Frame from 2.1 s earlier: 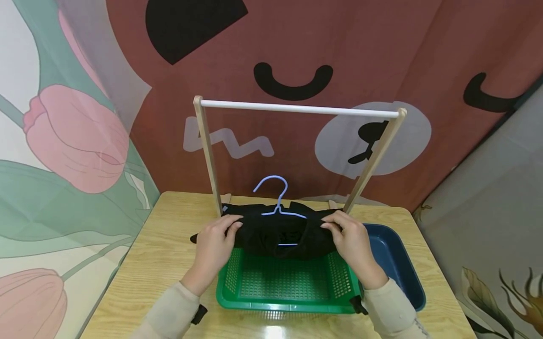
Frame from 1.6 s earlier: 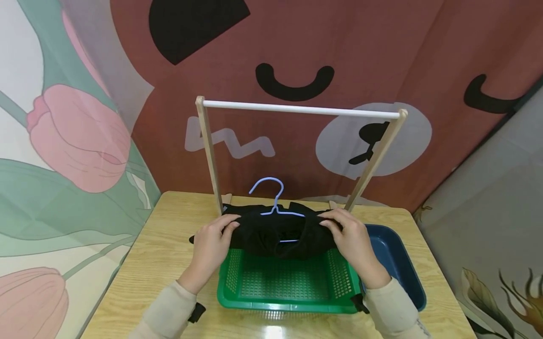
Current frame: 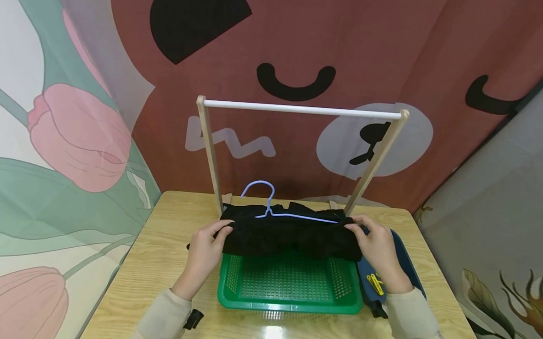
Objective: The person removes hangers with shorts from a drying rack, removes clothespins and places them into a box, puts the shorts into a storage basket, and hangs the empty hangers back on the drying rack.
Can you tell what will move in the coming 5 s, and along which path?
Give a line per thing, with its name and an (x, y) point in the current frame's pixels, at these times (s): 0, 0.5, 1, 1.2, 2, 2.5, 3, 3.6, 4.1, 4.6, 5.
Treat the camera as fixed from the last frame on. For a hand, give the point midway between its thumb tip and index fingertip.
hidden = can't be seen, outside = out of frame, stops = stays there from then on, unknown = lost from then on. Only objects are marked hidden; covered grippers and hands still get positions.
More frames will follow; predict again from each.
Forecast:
light blue wire hanger: (269, 218) (267, 222) (266, 221) (266, 222) (266, 222) (268, 223) (279, 228) (283, 230) stops
left hand: (235, 226) (234, 230) (232, 230) (232, 229) (232, 231) (235, 232) (242, 235) (247, 236) stops
right hand: (351, 224) (371, 228) (381, 238) (377, 241) (360, 255) (349, 265) (331, 283) (326, 291) (329, 290) (323, 283) (324, 262)

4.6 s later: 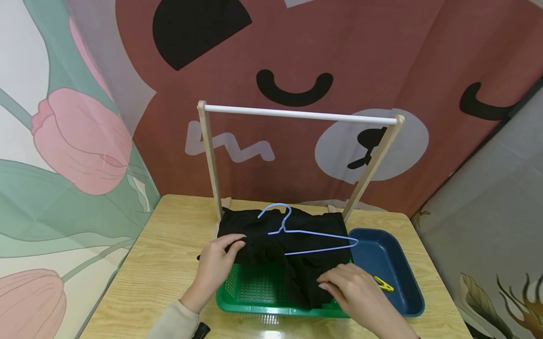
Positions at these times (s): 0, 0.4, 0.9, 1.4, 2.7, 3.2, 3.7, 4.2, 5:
light blue wire hanger: (283, 234) (283, 234) (286, 236) (291, 238) (305, 239) (324, 239) (338, 240) (344, 240) (343, 238)
left hand: (247, 241) (248, 241) (251, 242) (254, 241) (240, 229) (231, 228) (228, 228) (234, 238) (246, 263)
right hand: (321, 287) (322, 266) (325, 240) (317, 237) (328, 240) (346, 239) (361, 242) (369, 242) (367, 240)

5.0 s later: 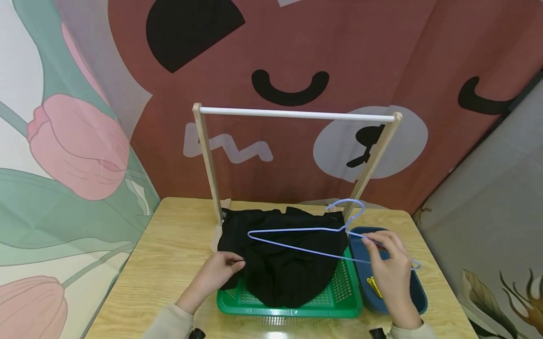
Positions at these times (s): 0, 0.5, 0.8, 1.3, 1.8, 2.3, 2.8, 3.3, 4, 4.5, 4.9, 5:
light blue wire hanger: (343, 237) (342, 237) (342, 238) (344, 240) (343, 240) (342, 241) (342, 240) (343, 237) (330, 217) (324, 181) (323, 148) hidden
left hand: (247, 265) (255, 272) (254, 268) (241, 240) (213, 202) (203, 178) (206, 171) (212, 170) stops
right hand: (367, 239) (366, 239) (367, 240) (368, 242) (367, 242) (367, 244) (367, 242) (369, 237) (356, 214) (351, 176) (349, 143) unknown

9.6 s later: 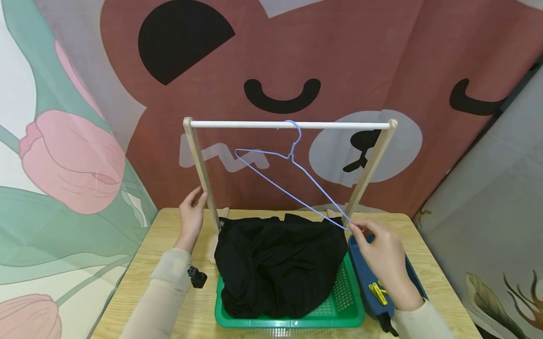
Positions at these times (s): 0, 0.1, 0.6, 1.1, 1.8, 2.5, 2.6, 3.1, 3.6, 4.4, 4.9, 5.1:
left hand: (206, 189) (205, 192) (207, 212) (210, 241) (212, 269) (219, 283) stops
right hand: (354, 227) (354, 229) (354, 235) (354, 240) (352, 243) (349, 245) (348, 244) (346, 246) (344, 245) (338, 228) stops

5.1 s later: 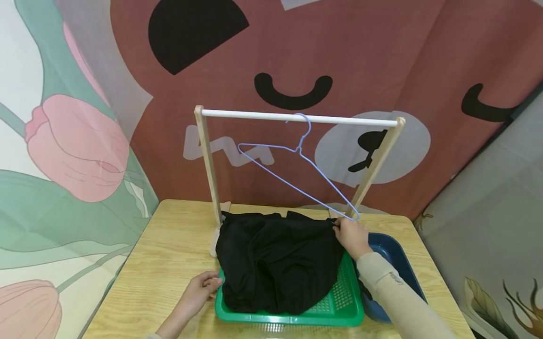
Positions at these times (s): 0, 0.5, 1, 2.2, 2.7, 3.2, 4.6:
black shorts: (279, 262) (278, 262) (276, 262) (265, 263) stops
right hand: (337, 227) (335, 230) (320, 250) (303, 301) (303, 299) (320, 297) (364, 296)

